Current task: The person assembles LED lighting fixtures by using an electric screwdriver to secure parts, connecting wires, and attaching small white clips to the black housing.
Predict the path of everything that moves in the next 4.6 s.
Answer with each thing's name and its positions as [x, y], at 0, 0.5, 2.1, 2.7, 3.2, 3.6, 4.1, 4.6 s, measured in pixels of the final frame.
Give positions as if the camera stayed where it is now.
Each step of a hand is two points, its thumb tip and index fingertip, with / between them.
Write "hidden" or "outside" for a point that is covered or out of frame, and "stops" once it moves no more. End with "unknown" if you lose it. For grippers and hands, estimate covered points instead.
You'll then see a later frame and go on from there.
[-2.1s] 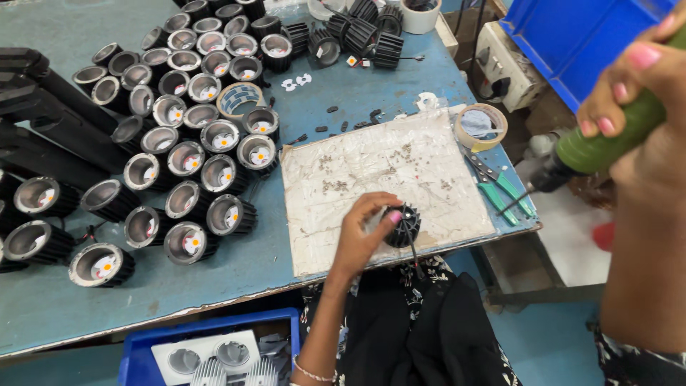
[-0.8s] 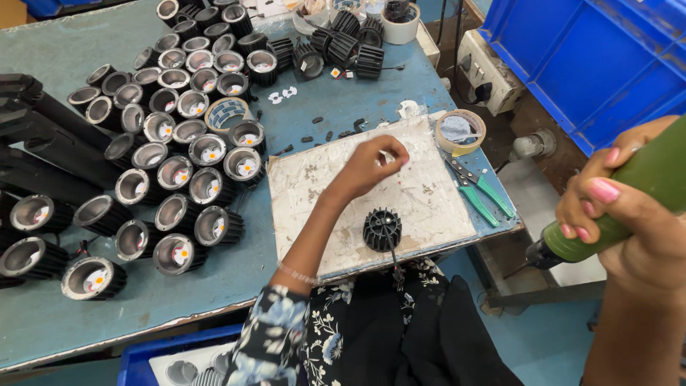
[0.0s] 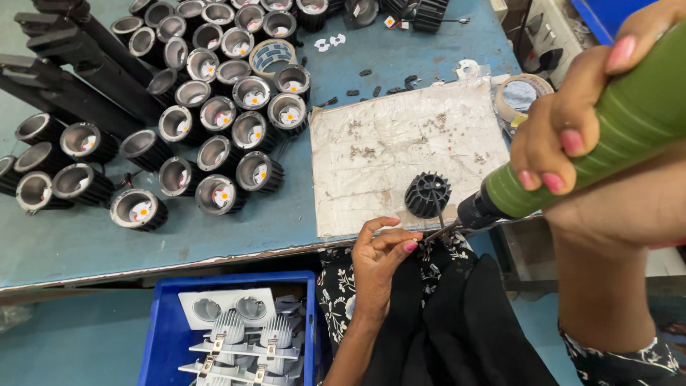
green electric screwdriver: [622, 120] [596, 123] hidden [635, 108] [591, 92] [571, 85] [565, 89] [552, 61]
left hand: [414, 245]/[398, 221] [415, 243]/[403, 222] [455, 221]/[427, 165] [432, 192]/[432, 180] [433, 191]/[430, 183] [433, 191]/[430, 183] [433, 192]/[431, 183] [438, 222]/[436, 190]
right hand: outside/[619, 89] [642, 100]/[594, 83] unknown

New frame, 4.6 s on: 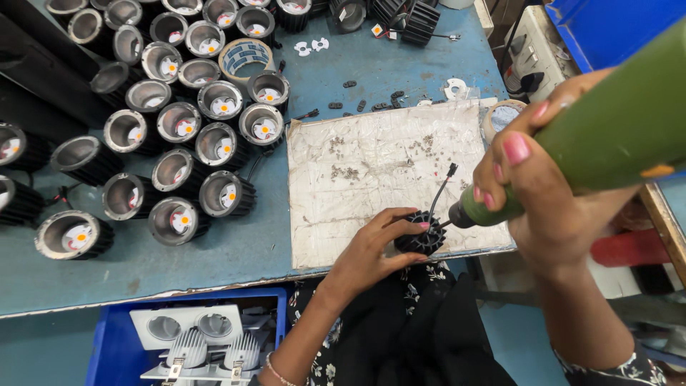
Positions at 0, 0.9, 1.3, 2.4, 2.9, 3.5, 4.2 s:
green electric screwdriver: [600, 131] [645, 156] [664, 161] outside [660, 164] [611, 154] [601, 137]
left hand: [425, 264]/[424, 228] [439, 262]/[428, 228] [439, 262]/[428, 227] [443, 262]/[425, 228] [445, 260]/[408, 214] [444, 259]/[417, 205] [447, 263]/[419, 211]
right hand: [516, 136]/[552, 113] [529, 144]/[562, 125] [529, 149]/[563, 126] [584, 144]/[611, 114] [543, 142]/[573, 119] [504, 161]/[533, 119] [487, 158]/[513, 123]

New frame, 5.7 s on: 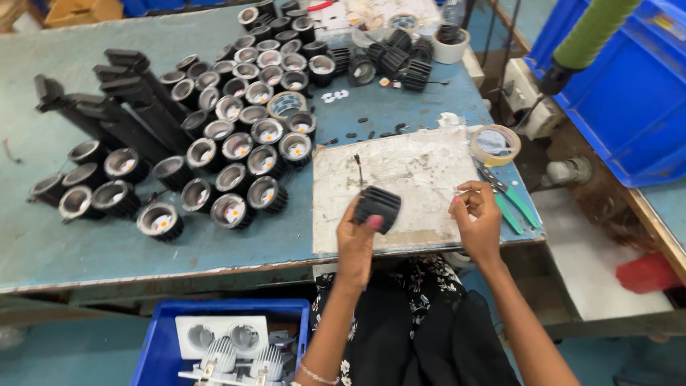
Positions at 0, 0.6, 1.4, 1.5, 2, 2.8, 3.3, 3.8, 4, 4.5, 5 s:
black finned lamp housing: [377, 209] [81, 255] [80, 213] [89, 213] stops
left hand: [377, 220]/[369, 194] [95, 241]/[72, 245] [109, 211]/[18, 204] [98, 196]/[32, 188] [326, 217]/[320, 181] [427, 210]/[416, 180] [409, 217]/[398, 191] [373, 224]/[357, 205] [363, 226]/[346, 209] [354, 229]/[339, 214] [373, 212]/[362, 199]
right hand: [456, 201]/[463, 190] [444, 209]/[450, 195] [443, 206]/[448, 192] [443, 207]/[449, 193] [445, 205]/[448, 193] [443, 204]/[443, 201] [442, 203]/[443, 201] [437, 195]/[436, 191] [421, 174]/[421, 171] [420, 88]/[432, 59] [405, 95]/[425, 66]

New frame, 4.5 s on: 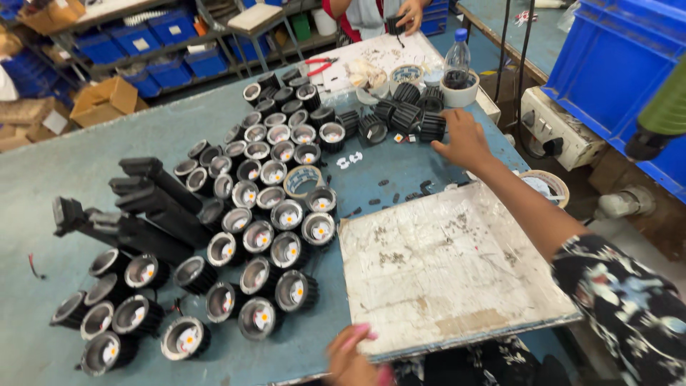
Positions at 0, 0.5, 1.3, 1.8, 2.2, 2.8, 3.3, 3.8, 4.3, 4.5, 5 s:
black finned lamp housing with loose LED chip: [432, 128] [428, 139] [511, 369] outside [479, 342] [473, 323] [462, 313] [462, 313] [466, 318] [467, 315] [466, 310]
left hand: [396, 327]/[376, 311] [415, 304]/[401, 293] outside/[508, 322] outside/[513, 353] [484, 377]/[471, 312] [494, 365]/[477, 297] [478, 354]/[465, 287] [469, 310]/[462, 300] [465, 309]/[469, 303] [466, 308]/[466, 302] [459, 303]/[461, 298]
right hand: [435, 146]/[443, 116] [423, 159]/[439, 128] outside/[495, 322] outside [509, 351]/[496, 341] [495, 302]/[484, 307] [483, 297]/[481, 306] [480, 301]/[476, 300] [489, 307]/[485, 295] [549, 238]/[544, 225] [557, 205]/[554, 194]

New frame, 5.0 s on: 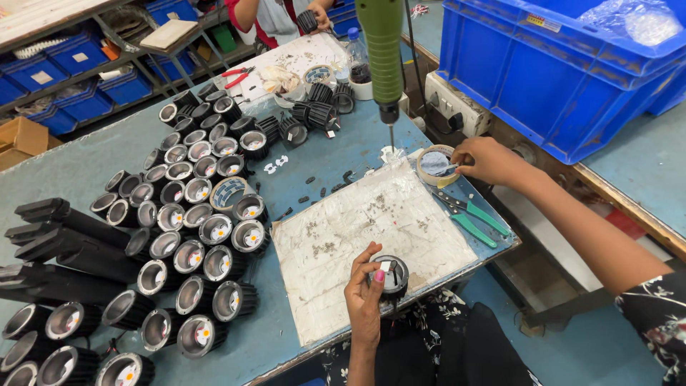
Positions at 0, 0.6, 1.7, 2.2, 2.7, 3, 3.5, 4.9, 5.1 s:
thin paste applicator strip: [446, 168] [447, 165] [440, 166] [447, 160] [451, 158] [448, 160] [447, 165] [415, 265] [408, 272]
left hand: [382, 273]/[386, 268] [382, 270]/[386, 265] [384, 273]/[389, 269] [385, 272]/[389, 269] [385, 274]/[389, 272] [385, 275]/[389, 272] [385, 274]/[390, 272] [395, 288]/[398, 281] [395, 288]/[398, 281]
right hand: [458, 171]/[455, 162] [452, 165]/[455, 163] [445, 163]/[440, 158] [446, 157]/[445, 157] [456, 151]/[456, 154] [456, 154]/[456, 156] [457, 166]/[457, 158] [427, 263]/[422, 263] [429, 276]/[422, 266]

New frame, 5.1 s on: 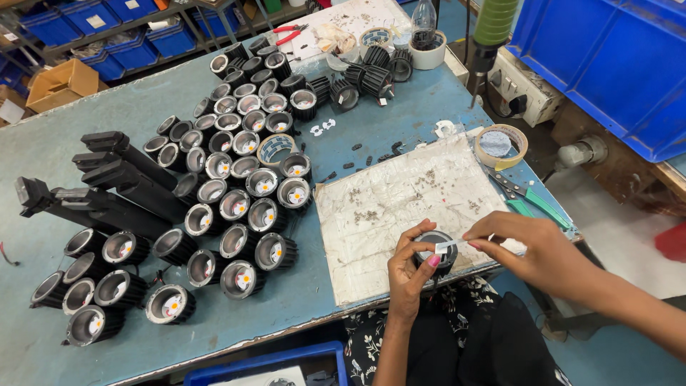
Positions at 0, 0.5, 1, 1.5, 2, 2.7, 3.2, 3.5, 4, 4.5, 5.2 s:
thin paste applicator strip: [454, 243] [455, 249] [459, 238] [459, 251] [464, 242] [463, 243] [508, 135] [497, 149] [491, 155] stops
right hand: [479, 249]/[471, 238] [498, 264]/[469, 248] [480, 244]/[473, 234] [500, 275]/[477, 254] [484, 251]/[479, 240] [490, 248]/[480, 240] [525, 136]/[522, 133] [512, 147]/[506, 145] [602, 159]/[603, 160] [610, 282]/[615, 294] [453, 261]/[445, 249]

